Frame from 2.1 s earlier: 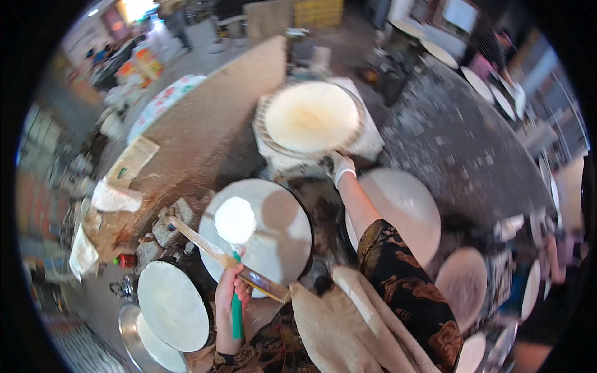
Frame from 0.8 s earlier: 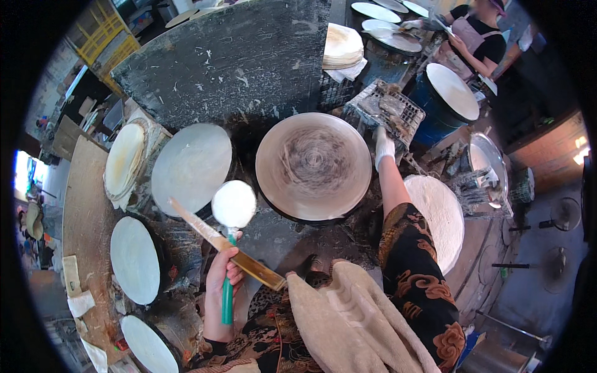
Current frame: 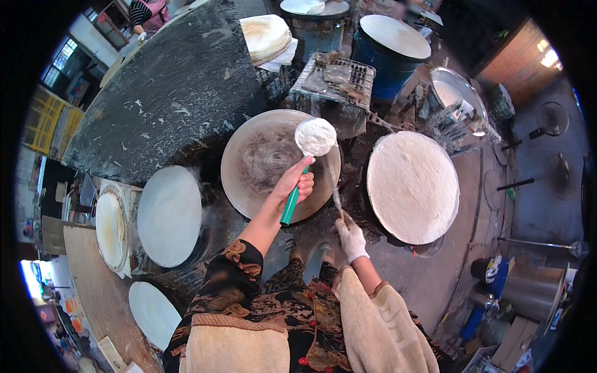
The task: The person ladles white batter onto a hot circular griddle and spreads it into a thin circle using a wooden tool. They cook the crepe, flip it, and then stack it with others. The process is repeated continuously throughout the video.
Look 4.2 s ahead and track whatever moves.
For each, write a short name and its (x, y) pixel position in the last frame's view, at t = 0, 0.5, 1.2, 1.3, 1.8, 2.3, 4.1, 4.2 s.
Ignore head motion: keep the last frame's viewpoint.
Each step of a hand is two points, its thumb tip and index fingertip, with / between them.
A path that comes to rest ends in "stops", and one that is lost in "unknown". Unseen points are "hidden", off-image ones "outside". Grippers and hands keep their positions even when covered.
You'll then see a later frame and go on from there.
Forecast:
ladle with green handle: (308, 160) (312, 161) (280, 138) (271, 133) (253, 139) (238, 157) (264, 240) (269, 242)
long wooden spreader: (335, 186) (340, 177) (315, 154) (301, 147) (291, 155) (283, 155) (262, 172) (269, 178)
left hand: (308, 157)/(313, 167) (316, 159)/(315, 164) (262, 149)/(275, 134) (256, 148)/(267, 130) (243, 157)/(247, 138) (231, 178)/(230, 157) (273, 256)/(260, 246) (275, 257)/(263, 247)
right hand: (342, 220)/(342, 213) (344, 215)/(336, 213) (312, 202)/(317, 196) (295, 192)/(301, 187) (299, 201)/(305, 198) (311, 195)/(313, 191) (313, 157)/(309, 153) (319, 162)/(314, 158)

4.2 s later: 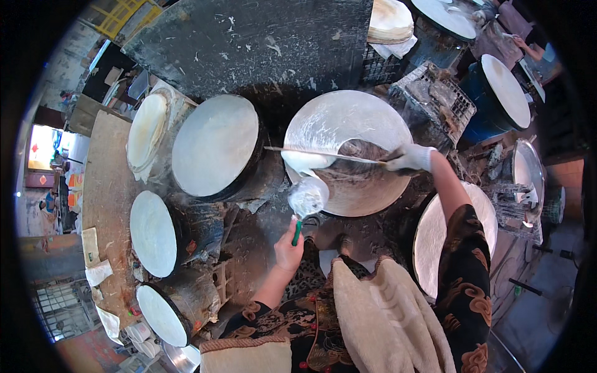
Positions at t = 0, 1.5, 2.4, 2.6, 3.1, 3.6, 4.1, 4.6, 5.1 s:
ladle with green handle: (300, 216) (223, 211) (199, 222) (203, 223) (226, 210) (241, 210) (259, 209) (275, 215) (287, 214)
long wooden spreader: (331, 156) (375, 183) (358, 179) (357, 163) (360, 165) (357, 168) (385, 173) (409, 147) (376, 161)
left hand: (298, 233)/(292, 219) (232, 217)/(231, 219) (197, 224)/(206, 246) (202, 228)/(210, 227) (223, 220)/(233, 203) (238, 221)/(249, 204) (256, 222)/(269, 202) (272, 227)/(284, 211) (285, 220)/(294, 212)
right hand: (387, 167)/(383, 160) (438, 190)/(438, 182) (363, 230)/(371, 225) (359, 209)/(365, 202) (374, 207)/(380, 204) (376, 218)/(383, 214) (388, 224)/(394, 224) (389, 172)/(395, 167) (365, 195)/(365, 188)

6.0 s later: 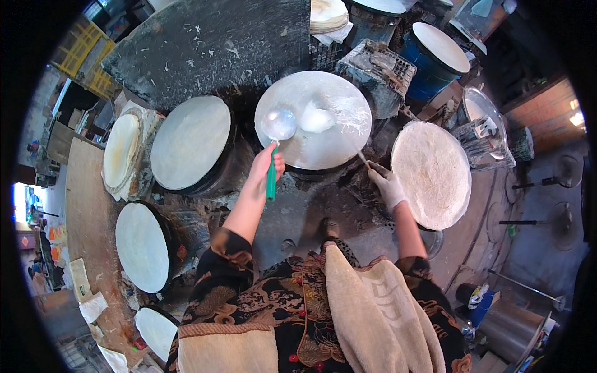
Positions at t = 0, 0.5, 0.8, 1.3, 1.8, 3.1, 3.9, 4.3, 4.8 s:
ladle with green handle: (276, 144) (294, 133) (283, 137) (261, 118) (304, 206) (225, 290) (160, 321) (146, 315) (156, 332)
long wooden spreader: (353, 145) (329, 130) (337, 132) (308, 168) (272, 190) (214, 293) (163, 328) (148, 321) (159, 333)
large thin round crepe: (430, 174) (430, 174) (430, 174) (430, 174) (430, 174) (340, 141) (102, 139) (135, 143) (121, 151)
left hand: (274, 141)/(279, 146) (298, 129)/(300, 135) (279, 135)/(286, 139) (253, 122)/(269, 113) (299, 209)/(309, 208) (226, 289)/(225, 282) (164, 325)/(161, 317) (150, 320)/(148, 314) (160, 330)/(161, 327)
right hand: (370, 171)/(367, 164) (340, 166)/(340, 161) (349, 159)/(346, 155) (328, 210)/(331, 199) (302, 237)/(304, 219) (342, 100)/(347, 86) (119, 107)/(125, 104) (152, 127)/(160, 125) (131, 178)/(132, 182)

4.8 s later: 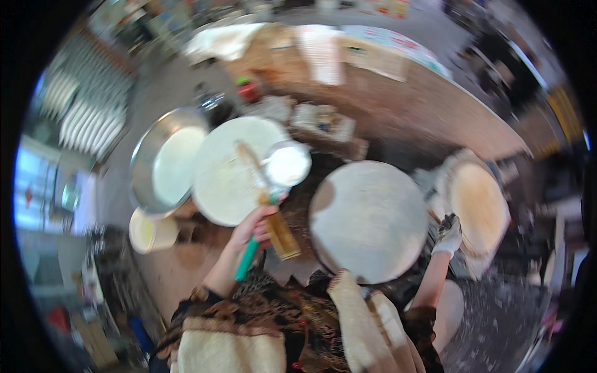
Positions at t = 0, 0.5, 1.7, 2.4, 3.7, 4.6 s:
ladle with green handle: (271, 196) (193, 180) (176, 142) (138, 148) outside outside
long wooden spreader: (267, 200) (191, 157) (187, 156) (165, 144) outside outside
left hand: (273, 210)/(276, 210) (189, 179)/(201, 183) (176, 144)/(177, 148) (137, 145)/(139, 148) outside outside
right hand: (454, 217)/(450, 214) (209, 188)/(210, 181) (192, 191)/(196, 192) (186, 172)/(191, 174) outside outside

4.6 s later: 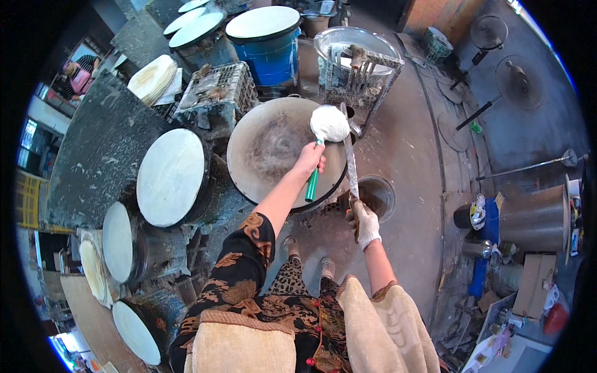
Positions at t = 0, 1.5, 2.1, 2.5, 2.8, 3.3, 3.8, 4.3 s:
ladle with green handle: (321, 144) (236, 142) (230, 184) (237, 208) (252, 228) (267, 222) (184, 267) (188, 261)
long wooden spreader: (351, 163) (281, 148) (301, 122) (293, 139) (278, 165) (277, 162) (267, 157) (334, 175)
left hand: (324, 145)/(324, 148) (231, 161)/(231, 141) (232, 201)/(223, 186) (243, 224)/(231, 213) (257, 243)/(245, 232) (267, 234)/(257, 221) (191, 267)/(191, 268) (185, 261)/(190, 253)
right hand: (357, 203)/(350, 206) (307, 184)/(307, 181) (336, 141)/(334, 143) (329, 141)/(326, 142) (331, 159)/(328, 159) (323, 141)/(318, 141) (316, 134)/(315, 133) (382, 178)/(376, 175)

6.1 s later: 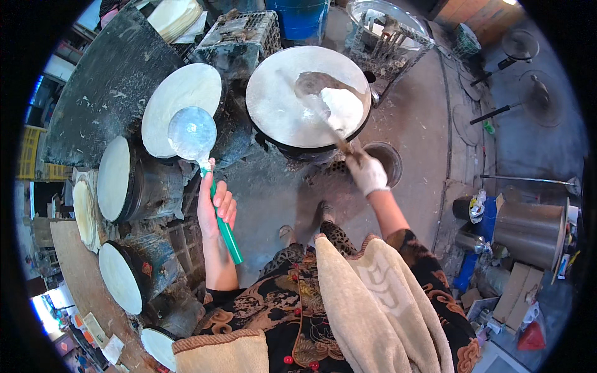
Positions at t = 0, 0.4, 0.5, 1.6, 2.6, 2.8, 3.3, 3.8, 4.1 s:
ladle with green handle: (205, 170) (221, 160) (222, 156) (265, 153) (279, 107) (280, 111) (226, 114) (216, 244) (211, 249)
long wooden spreader: (322, 119) (337, 124) (358, 108) (354, 94) (316, 98) (301, 102) (321, 112) (313, 101) (355, 139)
left hand: (202, 177)/(212, 177) (220, 168)/(227, 151) (221, 163)/(227, 147) (266, 153)/(271, 155) (288, 106)/(287, 110) (283, 105)/(285, 110) (225, 125)/(238, 111) (216, 245)/(220, 239) (215, 251)/(218, 243)
right hand: (353, 162)/(357, 160) (372, 166)/(376, 163) (382, 150)/(386, 147) (358, 120)/(358, 118) (333, 137)/(328, 133) (324, 144)/(321, 141) (331, 144)/(333, 135) (280, 150)/(279, 143) (285, 137)/(286, 132)

